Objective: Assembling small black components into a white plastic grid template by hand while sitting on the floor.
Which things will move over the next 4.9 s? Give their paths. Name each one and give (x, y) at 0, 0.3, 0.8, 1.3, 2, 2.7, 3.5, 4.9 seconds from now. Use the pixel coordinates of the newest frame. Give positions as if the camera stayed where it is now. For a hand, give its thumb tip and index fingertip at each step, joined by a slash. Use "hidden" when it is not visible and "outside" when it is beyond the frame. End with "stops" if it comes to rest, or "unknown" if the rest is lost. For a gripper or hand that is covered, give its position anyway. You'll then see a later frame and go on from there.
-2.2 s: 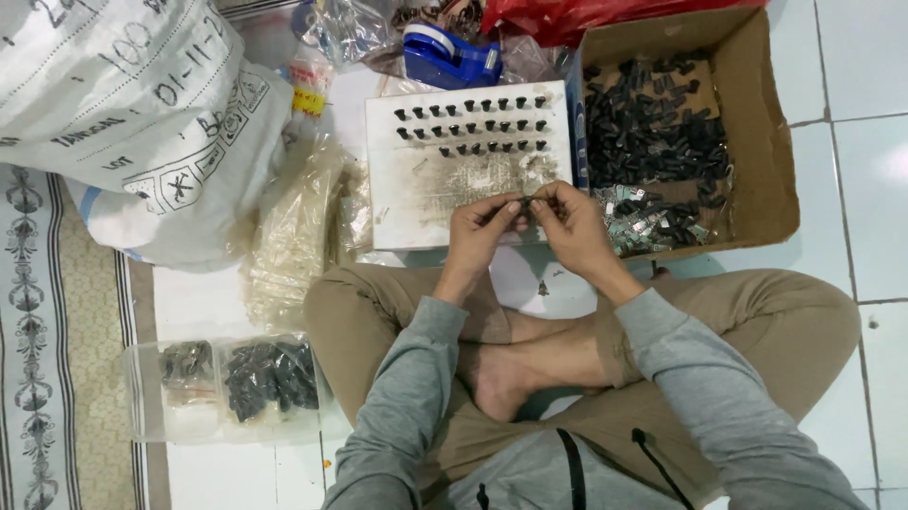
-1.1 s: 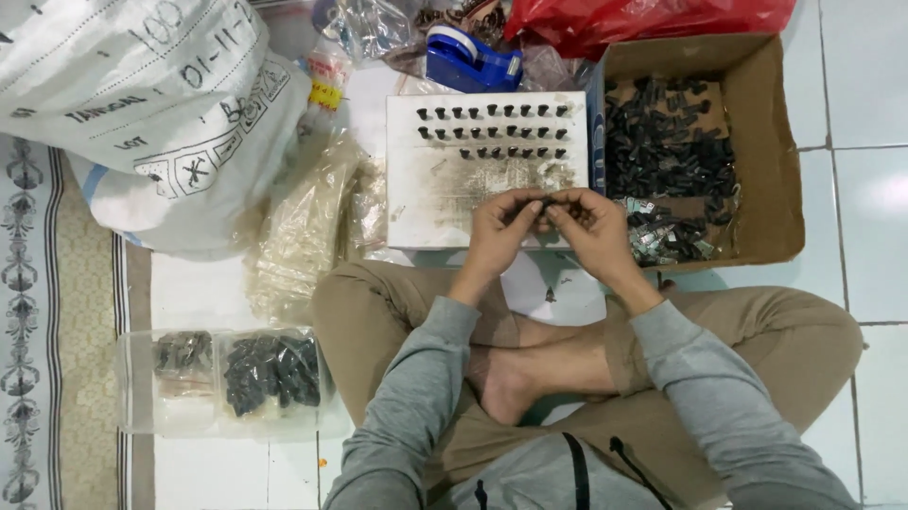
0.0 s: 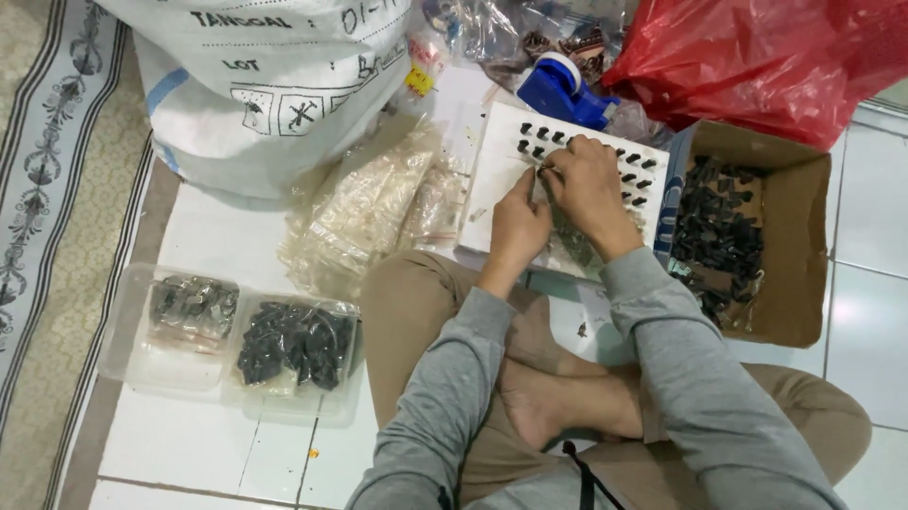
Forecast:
small black plastic component: hidden hidden hidden hidden hidden hidden (687, 251) (738, 247)
left hand: (541, 207)/(531, 173) (543, 207)/(532, 174) (543, 190)/(536, 200) (632, 241)/(613, 175) (722, 273)/(729, 264) (685, 259)/(684, 254) (684, 246)/(680, 252) (736, 247)/(732, 246)
right hand: (547, 174)/(549, 169) (546, 175)/(547, 168) (614, 187)/(637, 197) (727, 284)/(762, 242) (728, 272)/(732, 250) (744, 274)/(732, 280) (735, 259)/(718, 261) (760, 244)/(751, 238)

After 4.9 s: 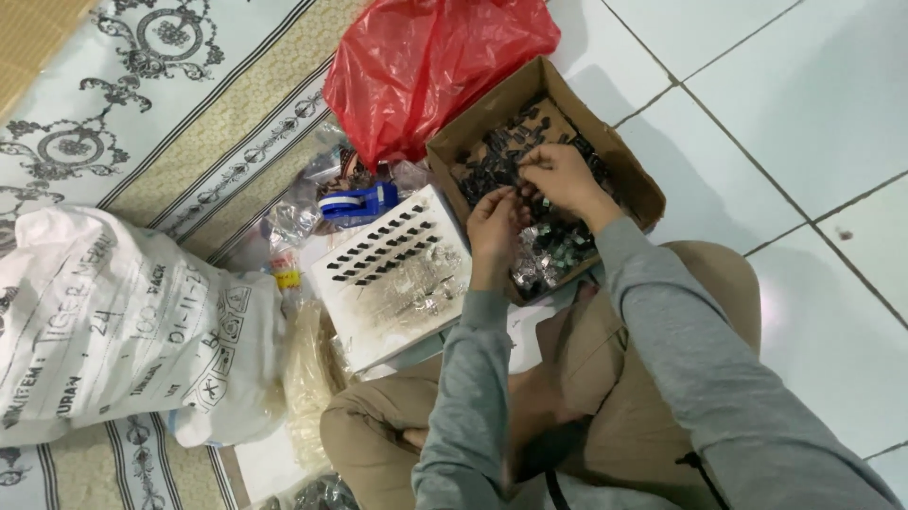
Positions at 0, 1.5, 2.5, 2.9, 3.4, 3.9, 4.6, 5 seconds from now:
small black plastic component: (514, 190) (325, 290) (299, 302) (295, 299) (283, 301) (318, 289) (325, 284) (319, 290)
left hand: (509, 194)/(512, 191) (318, 304)/(316, 294) (302, 309)/(298, 300) (295, 305)/(295, 294) (284, 310)/(284, 298) (311, 329)/(303, 306) stops
right hand: (526, 172)/(522, 170) (327, 289)/(322, 280) (301, 311)/(291, 312) (292, 311)/(282, 302) (281, 313)/(273, 307) (319, 290)/(315, 289) (328, 288)/(322, 286) (322, 293)/(316, 289)

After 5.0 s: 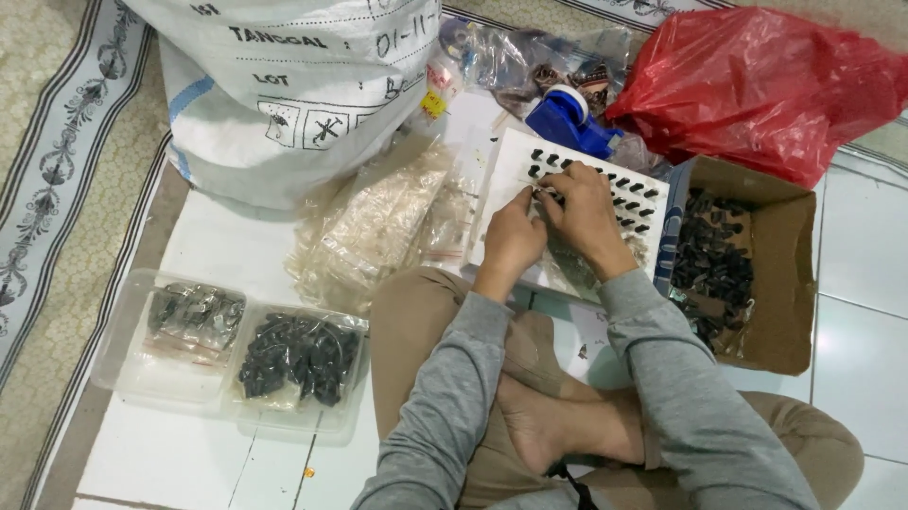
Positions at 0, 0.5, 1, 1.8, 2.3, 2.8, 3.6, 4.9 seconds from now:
left hand: (535, 224)/(527, 193) (538, 223)/(528, 192) (539, 228)/(529, 196) (538, 237)/(530, 205) (541, 247)/(535, 219) (567, 264)/(569, 243) (670, 267)/(672, 262) (661, 280)/(661, 275)
right hand: (543, 195)/(542, 187) (618, 197)/(619, 185) (637, 269)/(636, 260) (589, 274)/(598, 255) (563, 268)/(574, 247) (583, 302)/(580, 274) (666, 291)/(657, 282) (673, 277)/(661, 275)

